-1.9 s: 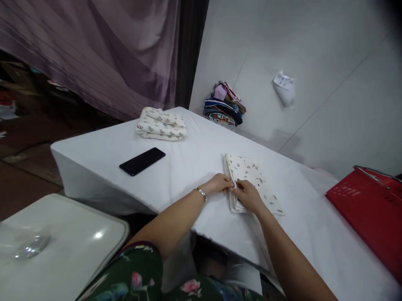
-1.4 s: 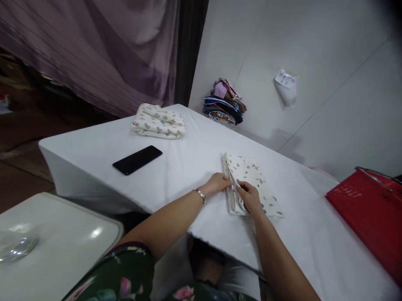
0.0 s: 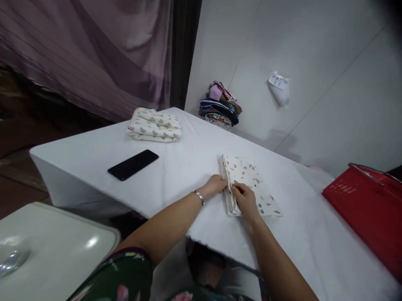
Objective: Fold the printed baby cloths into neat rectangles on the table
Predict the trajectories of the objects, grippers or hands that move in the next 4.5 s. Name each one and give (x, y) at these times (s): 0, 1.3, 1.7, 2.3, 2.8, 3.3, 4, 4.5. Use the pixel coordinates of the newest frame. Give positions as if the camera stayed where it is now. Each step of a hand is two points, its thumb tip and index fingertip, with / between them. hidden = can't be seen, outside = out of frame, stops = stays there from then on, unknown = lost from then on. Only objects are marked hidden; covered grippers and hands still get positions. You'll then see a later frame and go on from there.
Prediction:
left hand: (227, 185)/(225, 189) (231, 183)/(226, 188) (231, 171)/(225, 176) (226, 164)/(222, 168) (234, 161)/(230, 155) (241, 170)/(234, 162) (248, 188)/(243, 176) (239, 188)/(232, 176)
right hand: (234, 187)/(231, 187) (229, 199)/(227, 194) (229, 210)/(222, 200) (224, 215)/(218, 201) (222, 218)/(217, 201) (249, 212)/(243, 195) (269, 196)/(269, 190) (260, 189)/(262, 191)

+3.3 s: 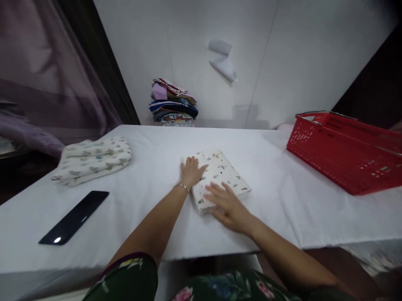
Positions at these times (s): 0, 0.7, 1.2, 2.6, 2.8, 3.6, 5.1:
cream baby cloth with small prints: (216, 177) (215, 178) (216, 178) (228, 189) (223, 177) (216, 170) (212, 170)
left hand: (205, 165)/(198, 159) (213, 181)/(208, 170) (205, 185)/(197, 176) (201, 171)/(199, 162) (194, 169)/(190, 166) (185, 162)/(185, 165) (183, 171)/(182, 169)
right hand: (212, 209)/(203, 195) (236, 178)/(237, 171) (228, 176)/(233, 175) (229, 167)/(232, 162) (220, 156)/(221, 146) (194, 183)/(191, 171) (187, 172)/(187, 171)

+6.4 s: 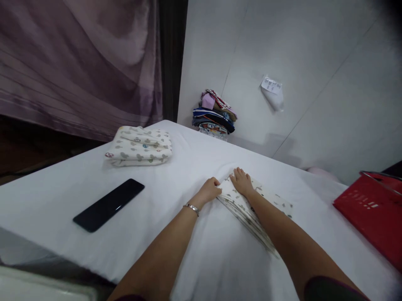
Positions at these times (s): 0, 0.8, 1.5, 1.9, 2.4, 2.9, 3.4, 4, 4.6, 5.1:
cream baby cloth with small prints: (252, 206) (256, 201) (259, 205) (262, 203) (262, 203) (262, 204) (264, 204) (255, 201) (251, 203) (260, 219)
left hand: (220, 191)/(219, 187) (219, 188)/(218, 184) (223, 189)/(224, 186) (235, 202)/(237, 204) (234, 203)/(236, 205) (232, 202)/(235, 205) (251, 202)/(253, 200) (246, 207)/(245, 196) (246, 208)/(244, 197) (239, 205)/(234, 187)
right hand: (231, 176)/(234, 169) (243, 225)/(244, 204) (261, 234)/(256, 219) (256, 218)/(251, 219) (256, 224)/(251, 223) (263, 228)/(255, 224) (261, 232)/(253, 225) (265, 218)/(265, 204) (273, 198)/(276, 192) (287, 227)/(286, 222)

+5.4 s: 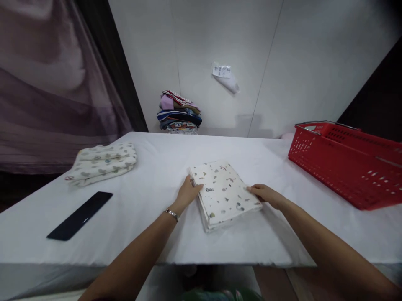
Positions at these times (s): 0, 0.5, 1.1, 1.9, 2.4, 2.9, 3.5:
cream baby cloth with small prints: (222, 193) (223, 195) (206, 195) (222, 194) (225, 198) (223, 196) (233, 215)
left hand: (201, 185)/(194, 176) (206, 187)/(202, 190) (201, 191)/(200, 192) (201, 191)/(201, 190) (206, 188)/(203, 186) (224, 184)/(215, 177) (231, 203)/(236, 191)
right hand: (246, 189)/(248, 194) (237, 181)/(236, 186) (213, 198)/(211, 193) (236, 184)/(233, 183) (239, 187)/(239, 187) (226, 196)/(227, 193) (234, 208)/(230, 199)

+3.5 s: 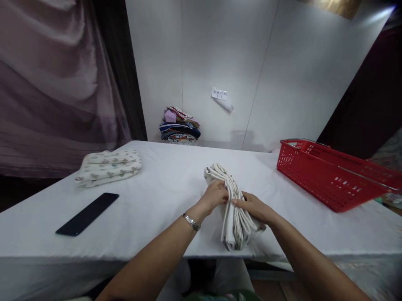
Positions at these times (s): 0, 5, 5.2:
white baby cloth with gray mushroom print: (109, 167) (173, 157) (200, 195)
left hand: (231, 196)/(234, 187) (177, 166)/(181, 167) (202, 219)/(209, 217)
right hand: (233, 201)/(229, 197) (224, 197)/(222, 195) (230, 189)/(227, 190)

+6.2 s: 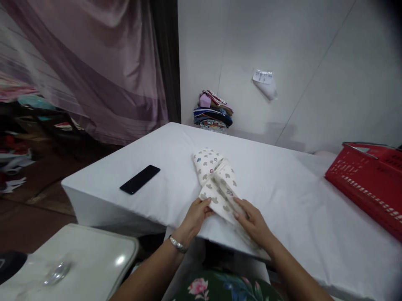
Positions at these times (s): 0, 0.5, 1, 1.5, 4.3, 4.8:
white baby cloth with gray mushroom print: (220, 189) (225, 196) (230, 163) (257, 164) hidden (248, 197)
left hand: (212, 198)/(213, 195) (191, 196)/(192, 187) (202, 129)/(202, 128) (207, 156)/(206, 155) unknown
right hand: (239, 212)/(236, 197) (269, 213)/(274, 203) (277, 155)/(278, 154) (322, 184)/(322, 179) unknown

